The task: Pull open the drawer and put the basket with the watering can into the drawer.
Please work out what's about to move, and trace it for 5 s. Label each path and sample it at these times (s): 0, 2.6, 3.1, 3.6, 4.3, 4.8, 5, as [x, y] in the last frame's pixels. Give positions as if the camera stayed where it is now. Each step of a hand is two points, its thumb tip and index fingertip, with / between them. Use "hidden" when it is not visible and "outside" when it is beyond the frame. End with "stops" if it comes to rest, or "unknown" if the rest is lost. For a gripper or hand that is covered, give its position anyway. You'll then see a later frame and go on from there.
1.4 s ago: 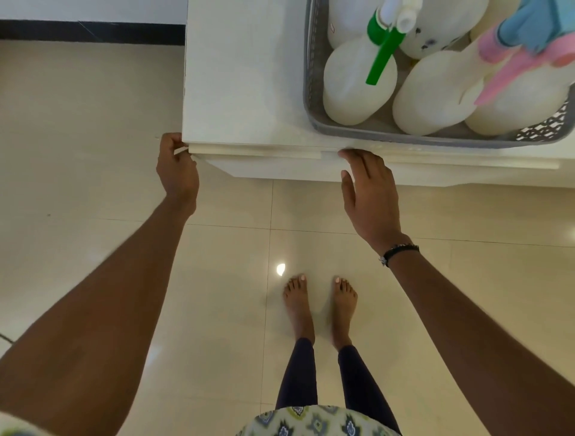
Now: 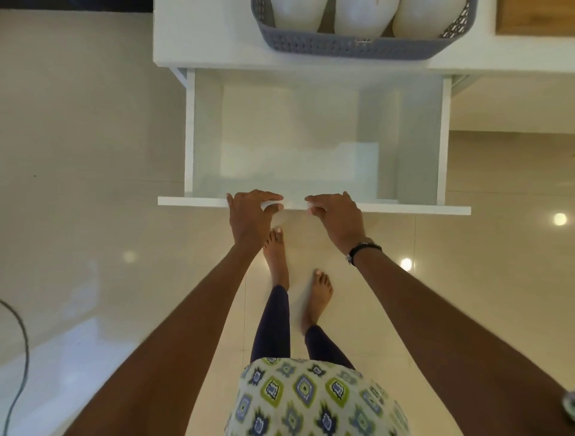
white drawer: [314, 180] [321, 214] stops
grey basket of spray bottles: [361, 27] [353, 0] [342, 105] [333, 202] [318, 180] stops
left hand: [278, 200]/[279, 194] outside unknown

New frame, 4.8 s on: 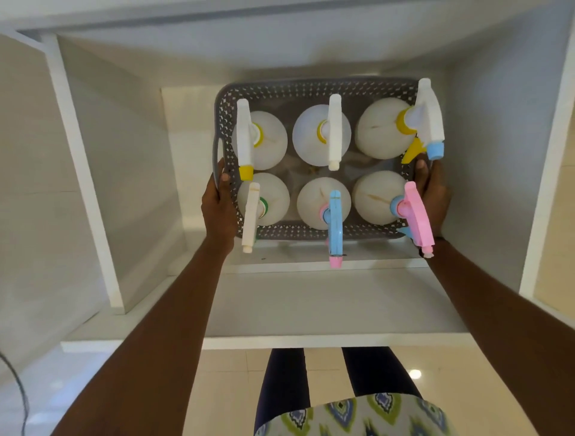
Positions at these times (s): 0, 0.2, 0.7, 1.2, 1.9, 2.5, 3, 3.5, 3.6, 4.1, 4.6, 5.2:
white drawer: [323, 297] [323, 297] [323, 297] [323, 297] [310, 321] [308, 297] [308, 245] [302, 180] [303, 160] [305, 62] [303, 21] [299, 10]
grey basket of spray bottles: [322, 162] [323, 162] [325, 158] [319, 75] [319, 75] [319, 75] [319, 75] [319, 75] [319, 75] [319, 75] hidden hidden
left hand: [229, 177]/[230, 178] [232, 175]/[233, 175] [233, 176]/[233, 172] [208, 234]/[219, 225] [252, 290]/[242, 252] [262, 261]/[241, 220] [256, 192]/[236, 143] [241, 110]/[216, 39] [239, 87]/[212, 7] outside [285, 15]/outside [236, 15]/outside
right hand: [425, 164]/[421, 162] [427, 163]/[422, 163] [424, 164]/[415, 175] [456, 236]/[450, 224] [378, 278]/[383, 239] [363, 250]/[380, 202] [372, 173]/[396, 114] [379, 81]/outside [381, 55]/outside outside [334, 8]/outside [369, 35]/outside

